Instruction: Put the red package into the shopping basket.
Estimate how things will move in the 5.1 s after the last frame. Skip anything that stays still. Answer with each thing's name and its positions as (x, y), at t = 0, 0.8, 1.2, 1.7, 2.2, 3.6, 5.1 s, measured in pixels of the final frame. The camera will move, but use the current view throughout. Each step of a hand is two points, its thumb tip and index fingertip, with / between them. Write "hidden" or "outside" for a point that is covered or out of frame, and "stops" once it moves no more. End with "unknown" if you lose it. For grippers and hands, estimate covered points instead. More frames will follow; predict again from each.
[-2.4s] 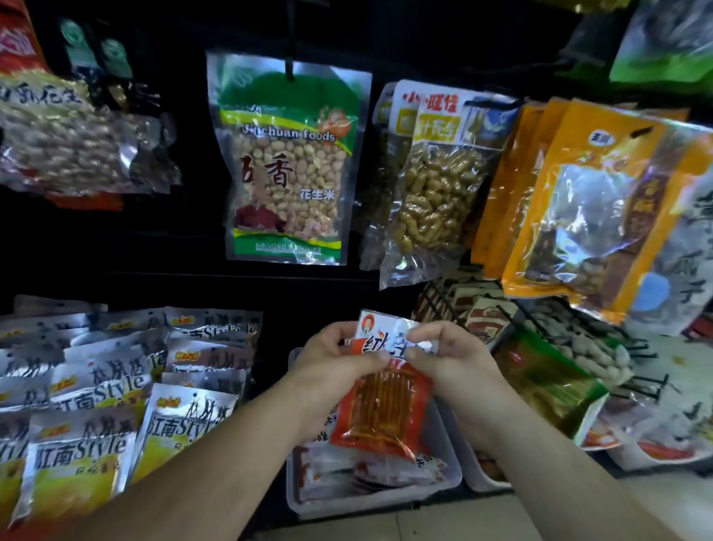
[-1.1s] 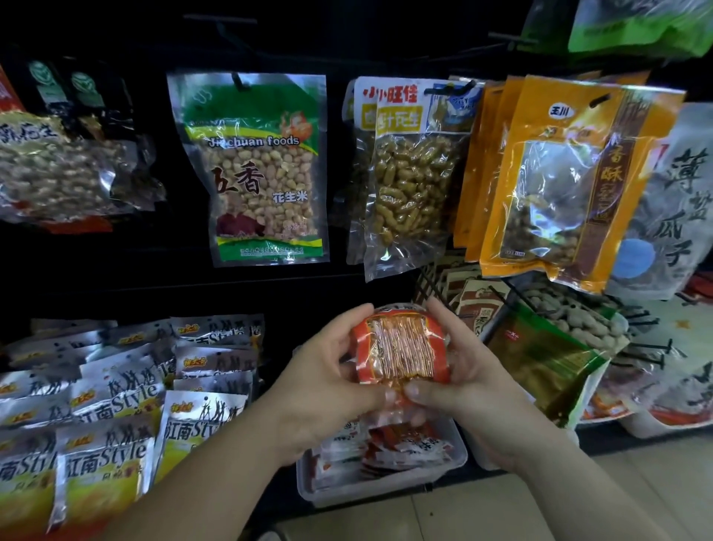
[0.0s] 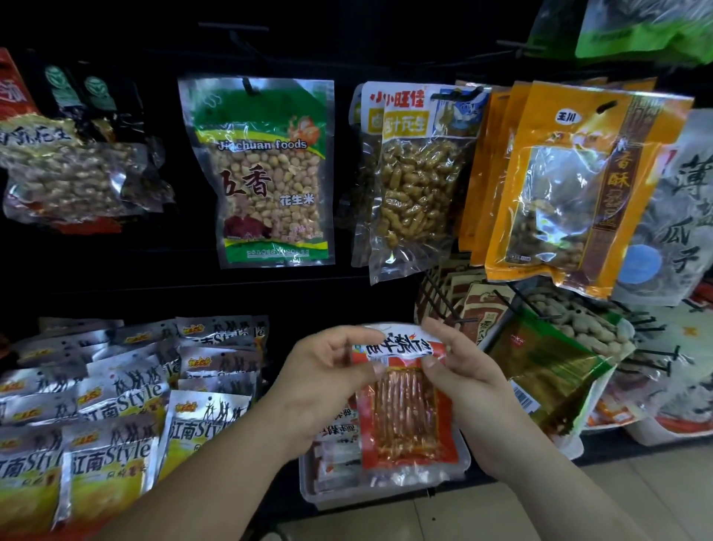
red snack packet: (403, 399) (394, 366) (378, 367) (378, 376) (389, 383) hidden hidden
red snack packet: hidden hidden hidden hidden hidden (401, 389) (394, 373)
left hand: (384, 366)/(385, 338) (390, 365)/(382, 334) (362, 371)/(365, 357) (353, 393)/(352, 378) (374, 380)/(370, 362) (383, 377)/(388, 340) (376, 362)/(369, 332)
right hand: (424, 360)/(422, 321) (403, 412)/(404, 330) (395, 366)/(419, 299) (397, 392)/(391, 394) (395, 381)/(390, 403) (411, 351)/(418, 312) (405, 366)/(405, 317)

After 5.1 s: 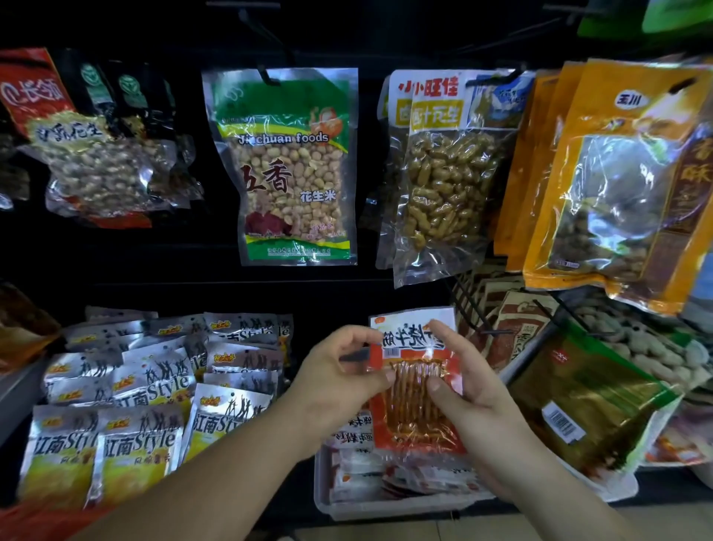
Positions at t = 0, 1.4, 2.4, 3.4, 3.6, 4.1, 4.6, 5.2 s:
red snack packet: (414, 385) (401, 362) (416, 395) hidden hidden hidden hidden hidden
red snack packet: hidden hidden hidden (410, 364) (407, 347) (392, 386) (397, 383) (410, 377)
left hand: (395, 371)/(389, 339) (432, 390)/(426, 344) (391, 421)/(397, 394) (400, 345)/(405, 339) (396, 320)/(402, 333) (376, 366)/(387, 342) (381, 388)/(394, 335) (402, 395)/(391, 327)
right hand: (428, 379)/(429, 324) (405, 428)/(404, 334) (418, 430)/(423, 438) (423, 385)/(419, 384) (418, 380)/(425, 377) (410, 388)/(412, 330) (409, 427)/(417, 347) (426, 423)/(432, 343)

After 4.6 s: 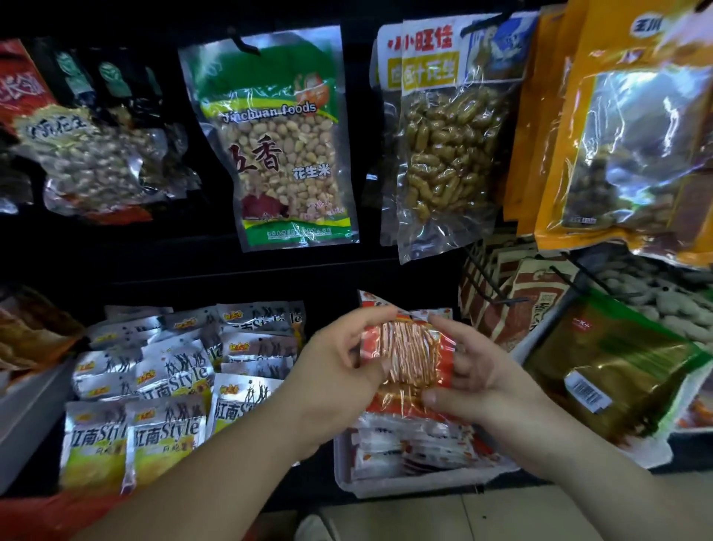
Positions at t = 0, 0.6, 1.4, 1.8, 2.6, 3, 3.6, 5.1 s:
red snack packet: (407, 359) (420, 352) (424, 381) (422, 344) (427, 373) (420, 363) (418, 369) hidden
left hand: (391, 365)/(400, 310) (412, 370)/(397, 302) (405, 354)/(406, 311) (417, 391)/(427, 329) (408, 372)/(409, 333) (403, 380)/(407, 355) (396, 400)/(404, 391) (346, 342)/(339, 313)
right hand: (422, 403)/(427, 322) (440, 397)/(441, 316) (442, 368)/(444, 309) (436, 400)/(445, 309) (436, 355)/(458, 287) (432, 363)/(432, 359) (430, 370)/(426, 401) (359, 349)/(344, 302)

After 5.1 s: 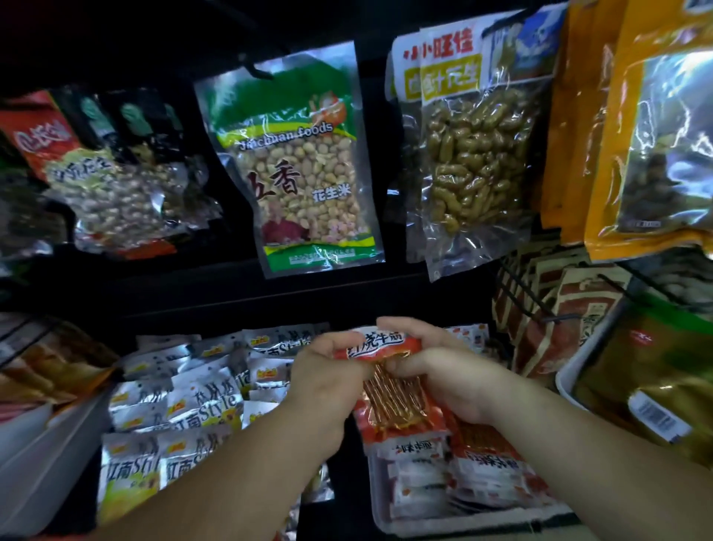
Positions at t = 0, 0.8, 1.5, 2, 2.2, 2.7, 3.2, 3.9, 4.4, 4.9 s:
red snack packet: (392, 390) (404, 348) (422, 373) (412, 355) (403, 348) (413, 357) (429, 385) (461, 395) (458, 394) (464, 401)
left hand: (376, 369)/(367, 339) (408, 392)/(383, 320) (397, 375)/(392, 337) (408, 406)/(402, 332) (404, 392)/(388, 327) (399, 380)/(387, 328) (406, 388)/(418, 357) (475, 463)/(488, 445) (438, 399)/(439, 368) (442, 376)/(437, 370)
right hand: (391, 376)/(372, 326) (425, 410)/(399, 330) (431, 346)/(415, 308) (422, 351)/(426, 304) (429, 405)/(408, 325) (430, 356)/(418, 315) (429, 360)/(425, 335) (479, 396)/(479, 423) (470, 362)/(478, 368) (468, 381)/(478, 365)

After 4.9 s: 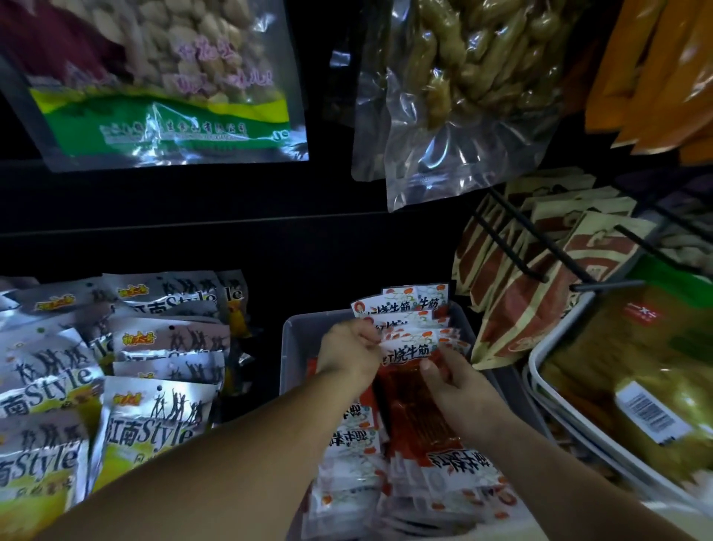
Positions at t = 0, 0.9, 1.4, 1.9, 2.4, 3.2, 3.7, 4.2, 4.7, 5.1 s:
red snack packet: hidden (377, 331) (354, 371) (367, 353) (339, 342) (358, 358) (375, 353) (361, 371) (307, 357) (360, 386)
left hand: (387, 346)/(382, 339) (353, 313)/(347, 311) (336, 332)/(330, 327) (360, 349)/(346, 337) (327, 327)/(322, 321) (350, 333)/(350, 333) (346, 332)/(351, 292) (364, 467)/(326, 308) (290, 369)/(312, 281) (308, 362)/(306, 318)
right hand: (421, 357)/(434, 335) (414, 367)/(421, 333) (426, 403)/(414, 353) (398, 357)/(408, 342) (384, 350)/(389, 342) (383, 352)/(387, 344) (391, 325)/(393, 264) (388, 412)/(364, 308) (348, 372)/(359, 234) (364, 316)/(348, 217)

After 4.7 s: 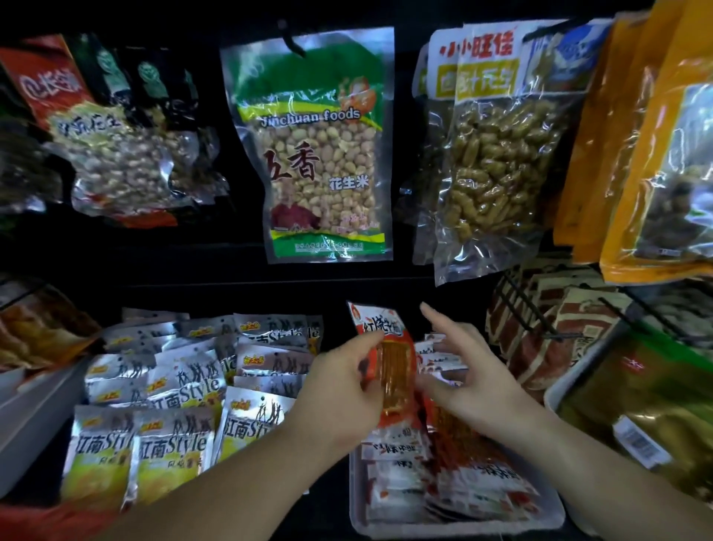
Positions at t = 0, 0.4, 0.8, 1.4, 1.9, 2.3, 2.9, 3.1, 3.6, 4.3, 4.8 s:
red snack packet: (389, 366) (418, 385) (412, 387) (408, 360) (422, 388) (457, 396) (453, 406) (452, 410) hidden hidden hidden
red snack packet: hidden hidden hidden hidden hidden hidden hidden hidden (446, 374) (439, 390) (416, 414)
left hand: (379, 372)/(391, 324) (387, 370)/(389, 344) (388, 380)/(384, 333) (394, 380)/(387, 336) (398, 392)/(411, 371) (433, 392)/(433, 368) (419, 384)/(425, 373) (430, 383)/(432, 376) (429, 353)/(429, 354) (418, 354)/(403, 345) (418, 413)/(402, 344)
right hand: (411, 377)/(419, 300) (420, 346)/(413, 291) (431, 354)/(421, 323) (428, 404)/(413, 323) (436, 369)/(436, 314) (470, 380)/(469, 390) (460, 375)/(458, 410) (456, 380)/(461, 408) (449, 385)/(447, 374) (440, 364)/(443, 342) (426, 380)/(416, 349)

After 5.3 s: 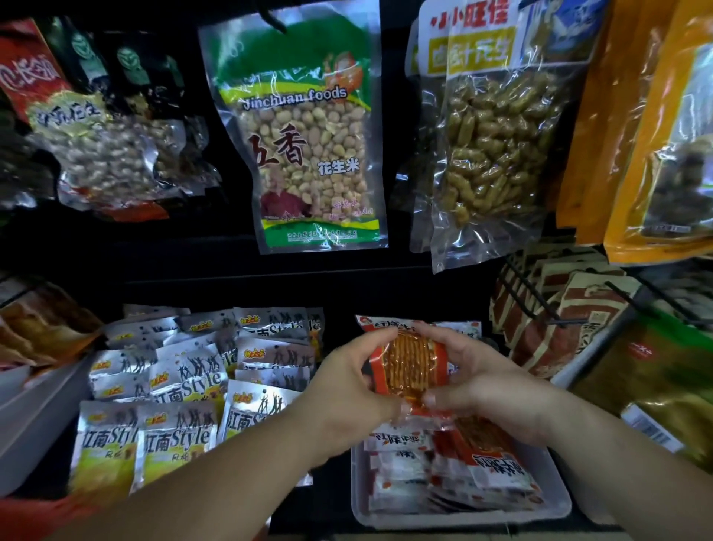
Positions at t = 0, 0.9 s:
red snack packet: (408, 366) (421, 389)
left hand: (407, 410)/(400, 328) (395, 384)/(391, 344)
right hand: (422, 407)/(411, 326) (420, 359)/(410, 307)

